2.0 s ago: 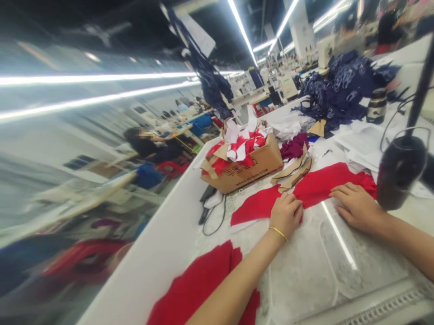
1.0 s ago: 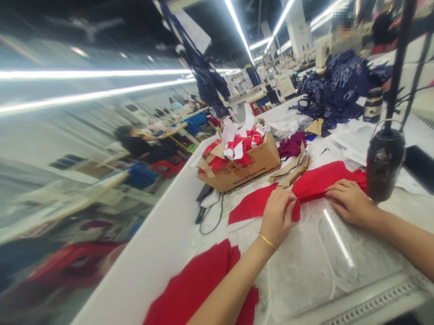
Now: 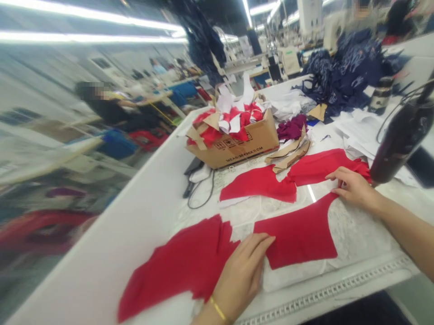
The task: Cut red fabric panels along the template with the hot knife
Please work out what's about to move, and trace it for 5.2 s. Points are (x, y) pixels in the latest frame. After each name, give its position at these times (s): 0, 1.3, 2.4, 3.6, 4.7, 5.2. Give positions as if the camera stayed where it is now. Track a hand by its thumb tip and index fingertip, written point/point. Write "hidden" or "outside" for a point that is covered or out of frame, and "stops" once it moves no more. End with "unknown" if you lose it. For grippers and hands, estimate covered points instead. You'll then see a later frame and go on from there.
black hot knife tool: (401, 140) (401, 140) (401, 140) (376, 138) (388, 152) (383, 202)
sheer red mesh panel: (256, 184) (247, 197) (294, 251) (293, 232) stops
left hand: (257, 254)/(277, 239) (275, 200)/(274, 194) (279, 228)/(275, 233) (356, 234)/(342, 200) (339, 266)/(327, 221) (336, 285)/(323, 236)
right hand: (333, 188)/(324, 181) (288, 195)/(287, 201) (341, 196)/(344, 199) (338, 153)/(354, 143) (338, 176)/(342, 153) (316, 233)/(318, 214)

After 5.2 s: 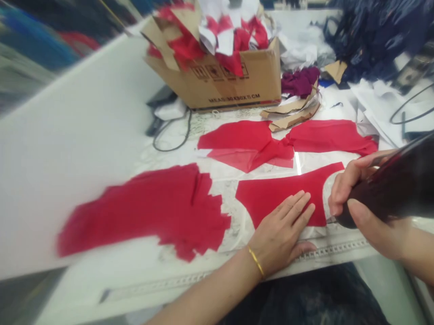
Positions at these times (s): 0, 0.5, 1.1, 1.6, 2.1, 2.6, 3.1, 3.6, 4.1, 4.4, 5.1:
black hot knife tool: (393, 185) (385, 194) (297, 208) (230, 226) (259, 233) (294, 230) (332, 225) (339, 222) (213, 125) (201, 125) (202, 149)
left hand: (319, 252)/(313, 207) (300, 234)/(304, 204) (244, 219)/(267, 201) (249, 215)/(264, 200) (242, 218)/(261, 201) (241, 219)/(261, 200) (239, 218)/(261, 200) (223, 234)/(250, 216) (230, 234)/(253, 217) (227, 234)/(250, 218) (224, 234)/(246, 219)
right hand: (336, 203)/(331, 182) (348, 201)/(330, 193) (244, 225)/(263, 179) (205, 228)/(197, 223) (234, 224)/(239, 201) (267, 219)/(277, 192) (309, 218)/(329, 186) (311, 211)/(332, 177) (174, 146)/(212, 139) (164, 144)/(203, 146) (170, 171)/(187, 170)

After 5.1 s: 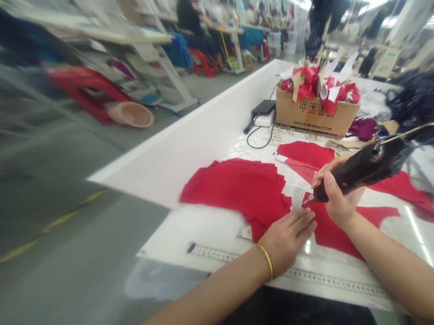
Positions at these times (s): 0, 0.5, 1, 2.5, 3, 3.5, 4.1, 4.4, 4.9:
black hot knife tool: (363, 167) (378, 181) (390, 199) (406, 163) (410, 171) (425, 181) outside outside outside
left hand: (298, 231)/(315, 225) (292, 224)/(312, 209) (292, 226)/(312, 208) (323, 215)/(327, 211) (323, 215)/(326, 214) (324, 216)/(327, 214) (335, 233)/(340, 226) (366, 242)/(372, 232) (363, 245)/(376, 236)
right hand: (324, 172)/(326, 174) (335, 184)/(340, 182) (345, 202)/(357, 191) (369, 165)/(382, 157) (372, 170)/(377, 167) (396, 175)/(406, 171) (399, 177)/(408, 173) (424, 178)/outside (425, 181)/outside

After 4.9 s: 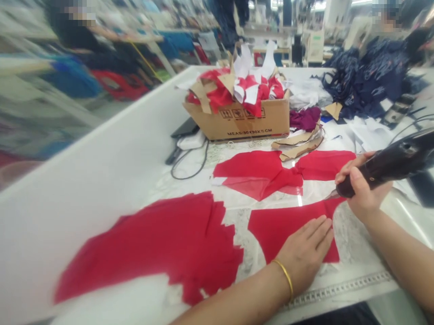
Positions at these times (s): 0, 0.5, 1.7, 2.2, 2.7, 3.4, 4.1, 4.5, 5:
black hot knife tool: (387, 165) (387, 167) (399, 155) (397, 151) (380, 176) stops
red fabric panel: (288, 227) (288, 227) (288, 227) (303, 234) (310, 241) (261, 279) (180, 249) (160, 241) (160, 241)
sheer red mesh panel: (288, 227) (288, 227) (288, 227) (303, 234) (308, 241) (267, 269) (193, 238) (181, 237) hidden
left hand: (322, 247)/(333, 231) (321, 246)/(332, 231) (318, 245)/(329, 232) (284, 210)/(281, 204) (285, 240)/(275, 248) (219, 288)/(208, 294) (102, 278)/(137, 247) (168, 253)/(166, 228) (287, 203)/(294, 199)
right hand: (348, 169)/(357, 161) (344, 168)/(351, 163) (362, 153)/(373, 156) (362, 155)/(386, 150) (357, 205)/(381, 185) (296, 221)/(301, 229) (237, 277)/(238, 283) (307, 200)/(300, 197) (331, 179)/(324, 165)

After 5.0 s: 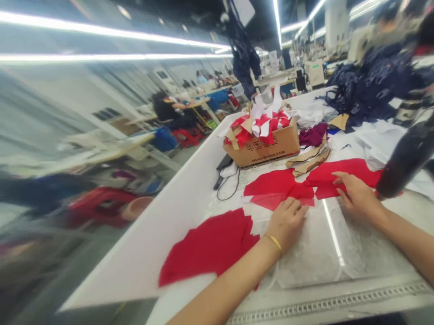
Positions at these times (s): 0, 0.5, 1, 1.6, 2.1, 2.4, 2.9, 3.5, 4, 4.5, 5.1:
red fabric panel: (339, 176) (340, 196) (312, 236) (311, 237) (324, 229) (318, 237) (314, 233) stops
sheer red mesh panel: (277, 190) (277, 190) (277, 190) (277, 190) (277, 190) (277, 190) (277, 190) (277, 190) (278, 193) (303, 220) (316, 230)
left hand: (301, 213)/(307, 209) (318, 208)/(321, 212) (256, 274)/(281, 247) (397, 300)/(380, 245) (341, 295)/(334, 247) (267, 270)/(287, 252) (267, 257)/(281, 244) (269, 255)/(279, 251) (277, 243)/(287, 238) (287, 202)/(290, 207) (290, 249)/(296, 254)
right hand: (339, 187)/(330, 174) (348, 179)/(343, 164) (342, 189)/(336, 184) (343, 185)/(336, 183) (330, 200)/(328, 204) (326, 206)/(325, 209) (326, 202)/(325, 205) (330, 199)/(332, 202) (315, 196)/(315, 200) (345, 222)/(352, 232) (387, 232)/(390, 242)

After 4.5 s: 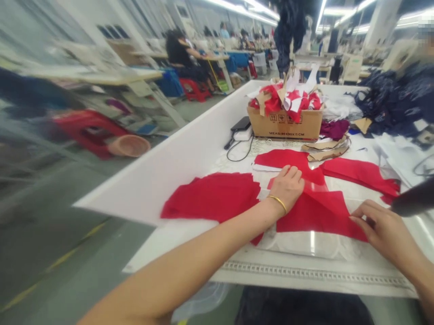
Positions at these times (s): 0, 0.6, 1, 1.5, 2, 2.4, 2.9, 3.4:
black hot knife tool: (416, 200) (416, 200) (416, 200) (416, 200) outside outside outside outside
sheer red mesh panel: (312, 200) (324, 212) (317, 211) (327, 210) stops
left hand: (298, 181)/(298, 187) (298, 220)/(299, 227) (285, 222)/(283, 232) (299, 220)/(296, 230) (332, 246)/(345, 240) (380, 288)/(379, 252) (380, 293)/(382, 255) (379, 289)/(382, 255)
right hand: (354, 211)/(356, 222) (384, 231)/(384, 241) (367, 228)/(363, 236) (386, 230)/(385, 241) (411, 215)/(429, 182) (403, 197)/(416, 194) (413, 204)/(428, 197) (422, 205)/outside

